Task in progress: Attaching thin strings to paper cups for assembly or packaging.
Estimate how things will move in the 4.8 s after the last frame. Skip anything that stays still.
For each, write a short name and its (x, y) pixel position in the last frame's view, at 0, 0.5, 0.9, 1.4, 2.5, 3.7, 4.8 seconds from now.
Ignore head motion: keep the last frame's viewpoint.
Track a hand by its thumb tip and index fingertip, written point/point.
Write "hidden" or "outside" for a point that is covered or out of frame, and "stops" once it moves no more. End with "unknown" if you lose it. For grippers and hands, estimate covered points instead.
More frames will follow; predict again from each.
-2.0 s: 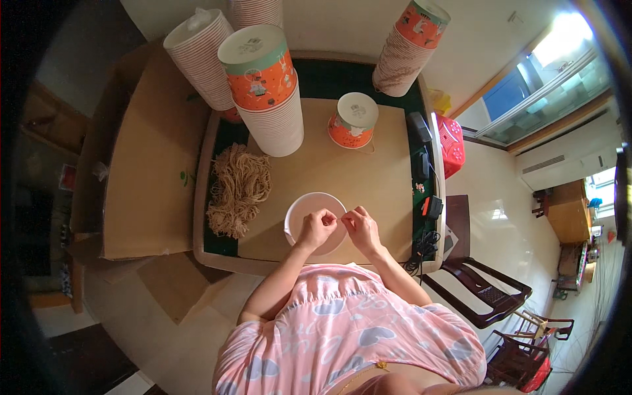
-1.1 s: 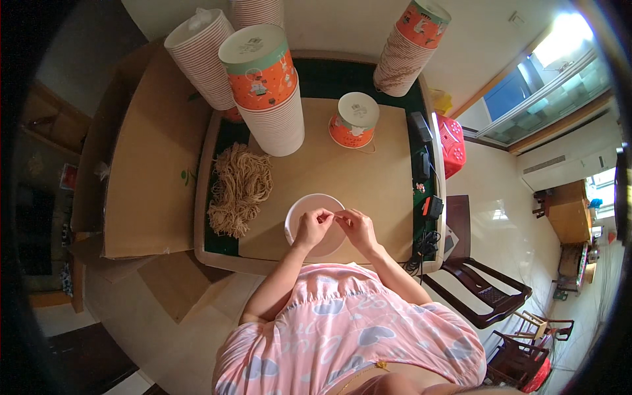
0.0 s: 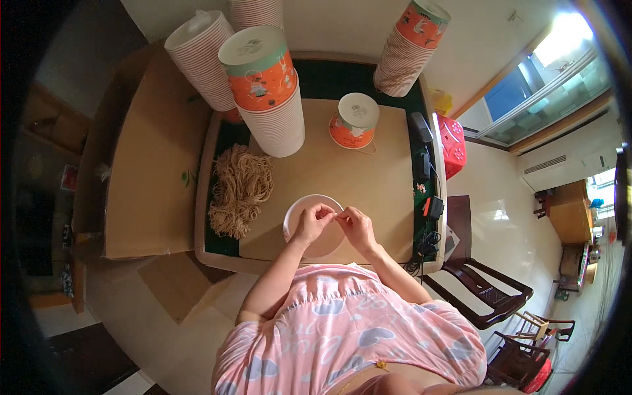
orange and green paper cup: (315, 225) (315, 227) (311, 226) (318, 223) (362, 95) (359, 107) (355, 135)
thin tan string: (337, 214) (338, 219) (344, 224) (348, 201) (362, 101) (353, 135) (354, 169)
left hand: (333, 212)/(333, 214) (334, 223)/(334, 225) (342, 230)/(343, 233) (288, 212)/(288, 209) (331, 106)/(332, 89) (336, 129)/(340, 112) (330, 167)/(328, 155)
right hand: (339, 218)/(343, 218) (345, 220)/(345, 217) (347, 225)/(346, 221) (348, 205)/(347, 200) (397, 109)/(392, 97) (377, 141)/(375, 129) (366, 172)/(364, 169)

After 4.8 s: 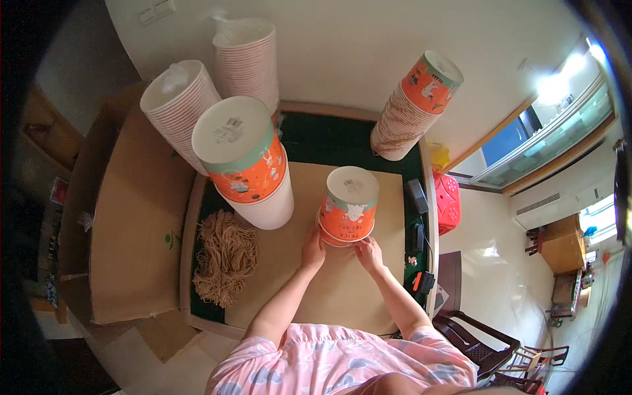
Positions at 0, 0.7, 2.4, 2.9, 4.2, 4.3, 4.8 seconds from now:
orange and green paper cup: (349, 205) (335, 195) (346, 194) (344, 193) (340, 201) stops
left hand: (320, 239)/(319, 225) (321, 237)/(321, 235) (325, 232)/(325, 224) (349, 249)/(349, 242) (210, 174)/(214, 173) stops
right hand: (358, 245)/(355, 242) (364, 209)/(367, 188) (342, 196)/(339, 179) (338, 196)/(335, 177) (291, 161)/(291, 163) stops

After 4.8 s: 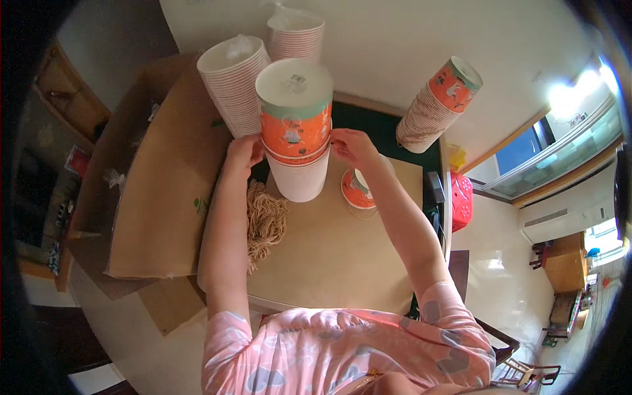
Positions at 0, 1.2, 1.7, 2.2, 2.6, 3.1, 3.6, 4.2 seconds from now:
orange and green paper cup: (295, 109) (343, 255) (344, 256) (344, 256) (344, 256) (328, 247) stops
thin tan string: hidden (249, 221) (303, 288) (343, 296) (369, 270) (356, 298) stops
left hand: (257, 135)/(261, 138) (255, 223)/(253, 222) (325, 291)/(324, 288) (310, 314)/(309, 312) (365, 273)/(361, 271) (335, 267)/(343, 255) stops
right hand: (333, 132)/(330, 135) (366, 282)/(361, 274) (330, 284)/(320, 285) (377, 270)/(369, 276) (381, 264)/(379, 265) (353, 268)/(348, 265) (349, 267)/(345, 266) (353, 265)/(349, 269)

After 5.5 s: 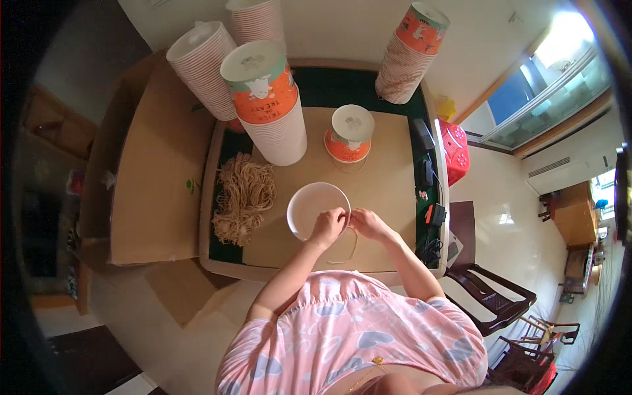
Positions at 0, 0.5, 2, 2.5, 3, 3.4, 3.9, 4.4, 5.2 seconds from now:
thin tan string: (353, 251) (353, 252) (334, 247) (332, 248) stops
left hand: (344, 217)/(345, 214) (339, 217)/(340, 218) (346, 213)/(348, 212) (348, 214)/(349, 213) (337, 201)/(342, 204) (342, 218)/(345, 225) (344, 215)/(345, 216) (345, 226)/(345, 224) (341, 217)/(339, 216)
right hand: (351, 220)/(350, 219) (346, 224)/(342, 207) (352, 212)/(352, 205) (351, 211)/(352, 208) (352, 211)/(353, 210) (345, 225)/(346, 223) stops

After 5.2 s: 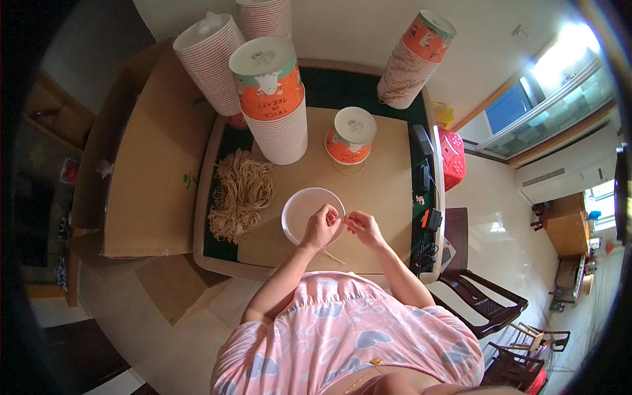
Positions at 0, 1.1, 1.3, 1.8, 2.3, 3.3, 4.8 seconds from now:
thin tan string: (329, 253) (325, 252) (323, 252) (322, 253) (321, 251) (324, 252) (342, 230)
left hand: (339, 218)/(337, 217) (329, 221)/(330, 220) (328, 221)/(328, 220) (323, 220)/(326, 220) (327, 220)/(328, 219) (321, 218)/(326, 218) (344, 232)/(346, 239)
right hand: (346, 220)/(344, 221) (338, 224)/(337, 222) (336, 224)/(334, 220) (333, 223)/(331, 219) (335, 223)/(335, 222) (333, 222)/(334, 220) (344, 225)/(344, 220)

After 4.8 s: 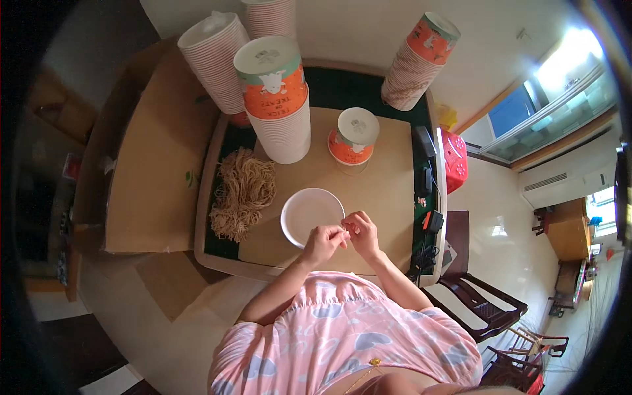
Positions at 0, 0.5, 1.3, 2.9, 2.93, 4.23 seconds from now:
orange and green paper cup: (313, 218) (325, 218) (311, 224) (318, 222) (318, 222) (312, 202)
thin tan string: (344, 230) (338, 220) (329, 223) (354, 219) (354, 219) (335, 223)
left hand: (345, 233)/(347, 239) (330, 231)/(328, 205) (321, 220)/(327, 214) (324, 238)/(327, 228) (332, 236)/(333, 225) (322, 227)/(332, 212)
right hand: (345, 225)/(345, 221) (356, 208)/(356, 206) (330, 236)/(331, 224) (385, 205)/(380, 207) (383, 206)/(378, 210) (339, 225)/(336, 223)

